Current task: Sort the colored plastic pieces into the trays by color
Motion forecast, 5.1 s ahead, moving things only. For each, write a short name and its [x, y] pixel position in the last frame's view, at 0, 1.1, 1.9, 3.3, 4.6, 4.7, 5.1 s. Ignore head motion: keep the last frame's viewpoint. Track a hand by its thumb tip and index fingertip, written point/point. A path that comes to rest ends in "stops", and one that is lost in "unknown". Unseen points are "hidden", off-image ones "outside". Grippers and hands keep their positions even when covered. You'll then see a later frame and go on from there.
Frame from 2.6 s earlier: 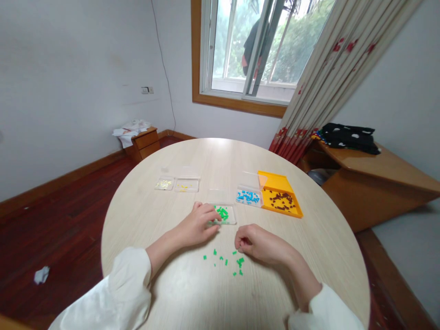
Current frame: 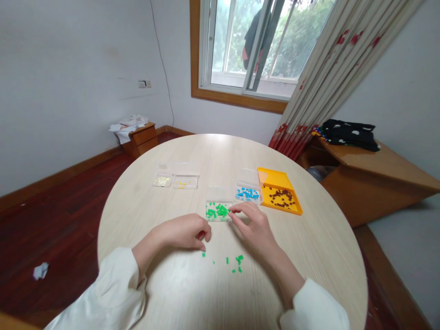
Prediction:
green plastic piece: [203, 255] [211, 210] hidden hidden hidden hidden hidden
green plastic piece: [228, 260] [232, 211] hidden hidden hidden hidden hidden
left hand: [205, 248]/[206, 246] [213, 213]/[216, 207] [211, 268]/[220, 266] [216, 213]/[219, 209] [233, 277]/[235, 273] [232, 272]/[234, 274] [228, 238]/[230, 243]
right hand: [230, 214]/[227, 213] [234, 212]/[232, 213] [245, 264]/[231, 261] [242, 268]/[230, 265] [242, 206]/[236, 203] stops

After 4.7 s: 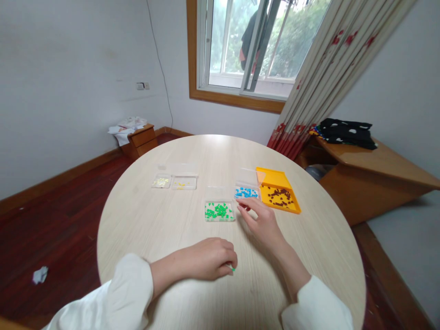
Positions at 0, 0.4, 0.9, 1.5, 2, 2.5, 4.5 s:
clear box of green pieces: [219, 212] [219, 212] [219, 212] [219, 214] [219, 213] [218, 211] [209, 199]
left hand: [231, 272]/[233, 273] [227, 238]/[229, 242] [204, 199]/[207, 194] [214, 222]/[215, 191] [213, 227]/[217, 220] [211, 218]/[214, 215] [236, 226]/[237, 205]
right hand: [240, 206]/[234, 203] [240, 206]/[234, 203] [239, 209]/[235, 205] [231, 213]/[241, 191] [225, 227]/[219, 211] [225, 219]/[218, 209] [286, 179]/[289, 179]

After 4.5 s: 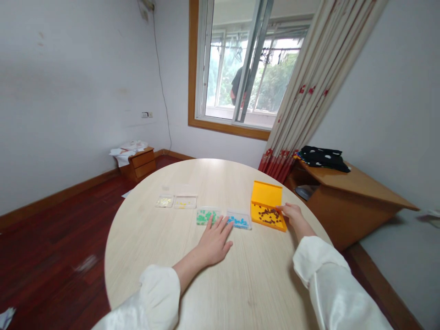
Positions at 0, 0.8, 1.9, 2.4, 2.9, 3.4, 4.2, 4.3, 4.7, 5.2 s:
clear box of green pieces: [208, 217] [208, 217] [208, 217] [208, 217] [208, 217] [208, 217] [208, 217] [208, 217] [209, 217] [274, 208]
clear box of blue pieces: [239, 221] [239, 221] [239, 221] [239, 221] [239, 221] [238, 219] [264, 212] [272, 214] stops
left hand: [233, 242]/[234, 223] [224, 231]/[227, 214] [182, 211]/[185, 203] [161, 199]/[166, 195] [163, 213]/[165, 204] stops
right hand: [275, 199]/[278, 199] [269, 220]/[265, 209] [268, 221]/[263, 211] [268, 221]/[263, 211] [268, 222]/[263, 211] [246, 232]/[243, 209] [258, 220]/[256, 205] [242, 223]/[239, 204] [212, 223]/[207, 205] [271, 211]/[270, 195]

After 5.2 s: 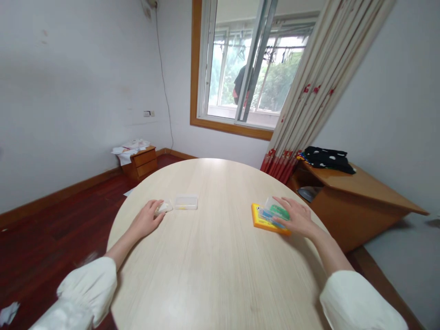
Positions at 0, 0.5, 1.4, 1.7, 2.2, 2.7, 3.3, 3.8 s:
clear box of yellow pieces: [186, 203] [184, 204] [280, 205] [292, 206] stops
small clear box: [165, 207] [162, 207] [166, 208] [215, 243] [290, 197] [295, 198] stops
bunch of cream plastic pieces: [165, 208] [163, 208] [165, 208] [212, 243] hidden hidden hidden hidden
left hand: [164, 212]/[164, 203] [162, 212]/[162, 202] [166, 213]/[164, 202] [206, 248]/[209, 219] [212, 233]/[213, 230] [209, 231]/[211, 232] [203, 223]/[203, 212] [211, 239]/[206, 219]
right hand: [274, 213]/[273, 197] [187, 214]/[185, 195] [275, 212]/[274, 198] [226, 260]/[219, 232] [286, 202]/[280, 192] [255, 231]/[244, 226] [251, 216]/[251, 201] [222, 245]/[227, 224]

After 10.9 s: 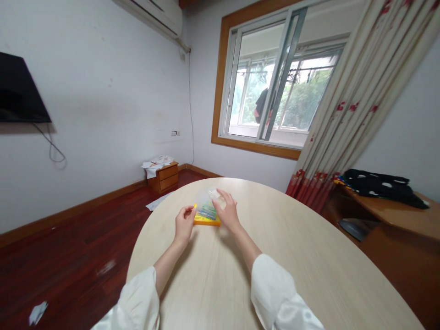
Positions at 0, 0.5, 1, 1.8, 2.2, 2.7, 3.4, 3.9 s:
small clear box: [214, 194] [233, 244] [235, 249] [236, 258] [234, 242] [233, 243] [230, 239] [230, 243]
bunch of cream plastic pieces: hidden hidden [235, 258] [232, 267] stops
left hand: [197, 209]/[195, 208] [239, 244]/[237, 241] [237, 252]/[239, 244] [223, 268]/[245, 258] [233, 252]/[229, 231] [233, 249]/[226, 233] [226, 246]/[222, 232] [223, 245]/[221, 233]
right hand: [214, 201]/[215, 191] [236, 252]/[233, 241] [247, 253]/[241, 242] [251, 259]/[244, 255] [252, 245]/[253, 236] [239, 252]/[235, 252] [246, 250]/[240, 243] [241, 250]/[238, 247]

